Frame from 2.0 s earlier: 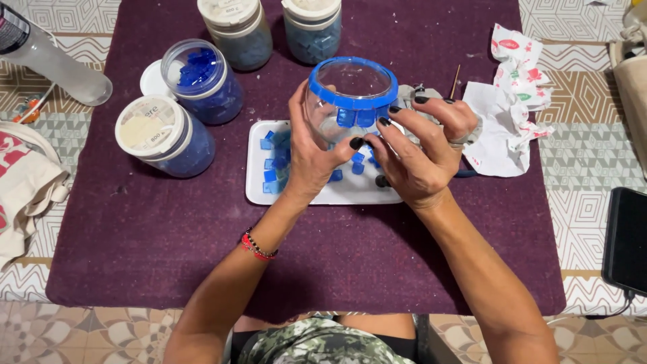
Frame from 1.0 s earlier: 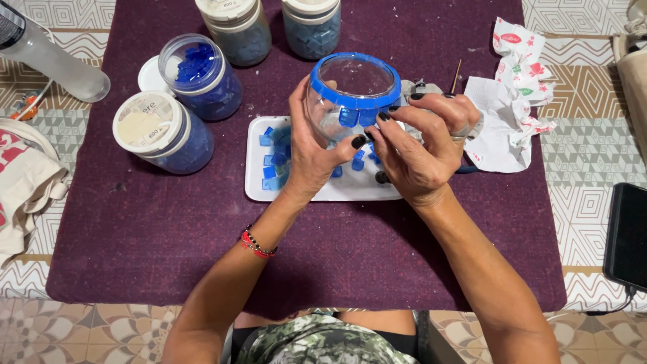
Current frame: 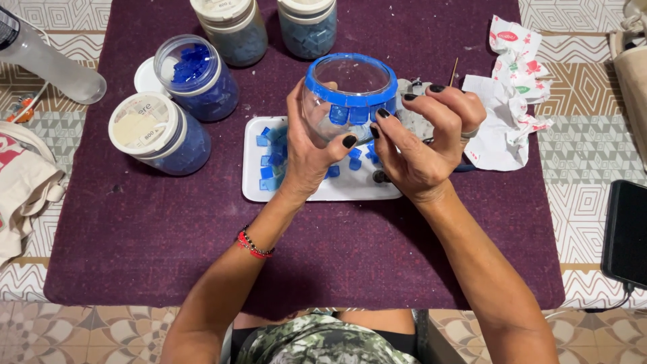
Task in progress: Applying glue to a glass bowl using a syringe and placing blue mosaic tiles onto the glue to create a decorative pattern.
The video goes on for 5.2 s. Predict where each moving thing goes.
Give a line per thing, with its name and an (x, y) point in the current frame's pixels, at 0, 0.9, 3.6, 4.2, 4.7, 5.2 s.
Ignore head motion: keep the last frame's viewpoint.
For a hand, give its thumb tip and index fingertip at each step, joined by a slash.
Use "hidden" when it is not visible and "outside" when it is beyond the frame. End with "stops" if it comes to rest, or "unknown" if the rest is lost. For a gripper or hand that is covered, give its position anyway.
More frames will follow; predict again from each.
glass bowl with blue rim: (349, 98) (352, 102) hidden (350, 94) (350, 83) (345, 73)
left hand: (355, 139)/(310, 77) (347, 139)/(327, 77) unknown
right hand: (378, 122)/(380, 121) (387, 120)/(393, 107) (402, 103)/(417, 50) (385, 122)/(384, 63) (399, 110)/(412, 45) (397, 112)/(408, 54)

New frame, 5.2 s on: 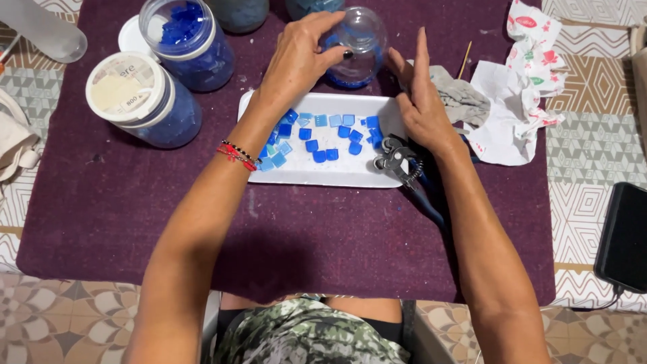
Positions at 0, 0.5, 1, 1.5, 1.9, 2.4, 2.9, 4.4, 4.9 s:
clear plastic syringe barrel: hidden hidden (422, 93) (425, 72) (427, 55) (337, 92) (329, 86) (454, 88) (419, 78)
wooden skewer: (463, 63) (463, 63) (463, 63) (463, 63) (463, 63) (463, 63) (463, 63) (499, 101) (559, 56)
crumpled grey rag: (457, 98) (457, 98) (429, 96) (441, 97) (435, 96) (426, 92) (437, 97) (438, 98) (429, 101)
left hand: (348, 51)/(343, 11) (349, 55)/(330, 1) (390, 96)/(406, 89) (401, 81)/(409, 61) (428, 70)/(411, 25) (336, 93)/(342, 79) (328, 87)/(331, 71) (453, 81)/(464, 76) (421, 76)/(434, 76)
right hand: (405, 95)/(424, 31) (423, 88)/(427, 25) (443, 110)/(445, 111) (468, 105)/(469, 101) (449, 124)/(449, 118) (430, 120)/(450, 104) (486, 76)/(488, 71) (453, 82)/(435, 74) (533, 50)/(532, 22)

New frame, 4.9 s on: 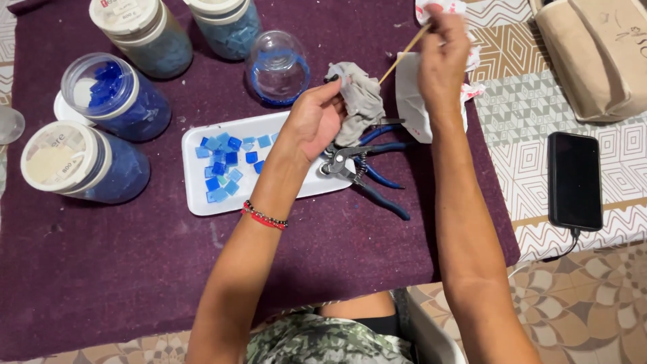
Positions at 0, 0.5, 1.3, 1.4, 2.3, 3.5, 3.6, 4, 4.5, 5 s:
clear plastic syringe barrel: (342, 83) (303, 98) (242, 116) (246, 118) (265, 127) (271, 133) stops
wooden skewer: (406, 51) (377, 96) (314, 192) (315, 193) (318, 151) (309, 194) (310, 194) (305, 196) (320, 181) (312, 171)
left hand: (342, 81)/(355, 78) (299, 99)/(301, 88) (230, 117)/(236, 100) (237, 119)/(244, 100) (256, 130)/(260, 100) (262, 132)/(262, 123) (261, 132)/(262, 123) (255, 130)/(260, 122) (259, 134)/(269, 111) (257, 132)/(266, 106)
right hand: (433, 36)/(423, 12) (449, 25)/outside (306, 172)/(303, 166) (303, 171)/(309, 168) (309, 139)/(324, 145) (305, 155)/(320, 167) (306, 156)/(321, 168) (307, 159)/(320, 174) (309, 152)/(327, 160) (303, 151)/(320, 154)

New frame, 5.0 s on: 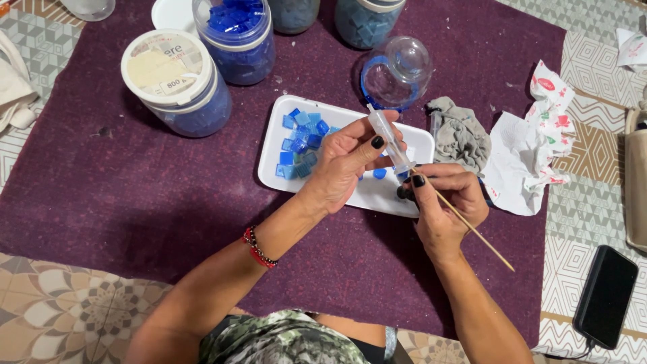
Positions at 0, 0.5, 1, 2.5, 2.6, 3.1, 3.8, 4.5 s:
wooden skewer: (453, 209) (460, 198) (460, 193) (456, 192) (459, 192) (453, 204) (432, 224) (432, 227)
left hand: (386, 138)/(395, 114) (384, 136)/(394, 108) (380, 134)/(389, 102) (388, 141)/(400, 116) (388, 140)/(399, 114) (387, 139)/(396, 114) (387, 140)/(394, 115) (383, 135)/(388, 106)
right hand: (413, 174)/(427, 184) (419, 170)/(432, 178) (424, 171)/(438, 178) (431, 169)/(440, 178) (431, 168)/(439, 176) (419, 169)/(434, 182) (409, 175)/(417, 194) (413, 180)/(419, 200)

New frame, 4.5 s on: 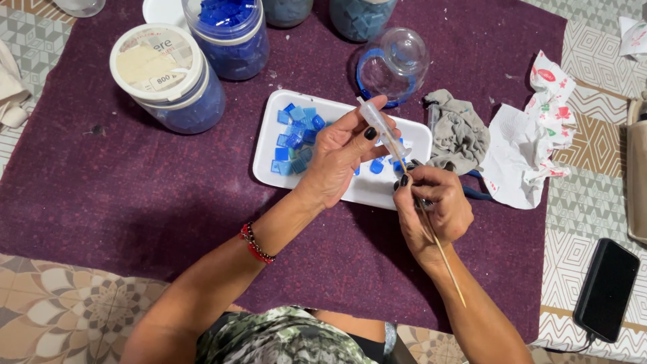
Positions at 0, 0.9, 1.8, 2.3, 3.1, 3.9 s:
wooden skewer: (429, 222) (445, 204) (413, 225) (411, 231) (455, 205) (450, 187)
left hand: (378, 130)/(384, 100) (376, 130)/(386, 100) (385, 139)/(386, 115) (378, 134)/(375, 122) (384, 136)/(389, 111) (377, 133)/(386, 97)
right hand: (409, 175)/(415, 195) (424, 174)/(435, 190) (402, 177)/(405, 198) (399, 186)/(401, 203) (412, 165)/(427, 180) (416, 165)/(432, 172)

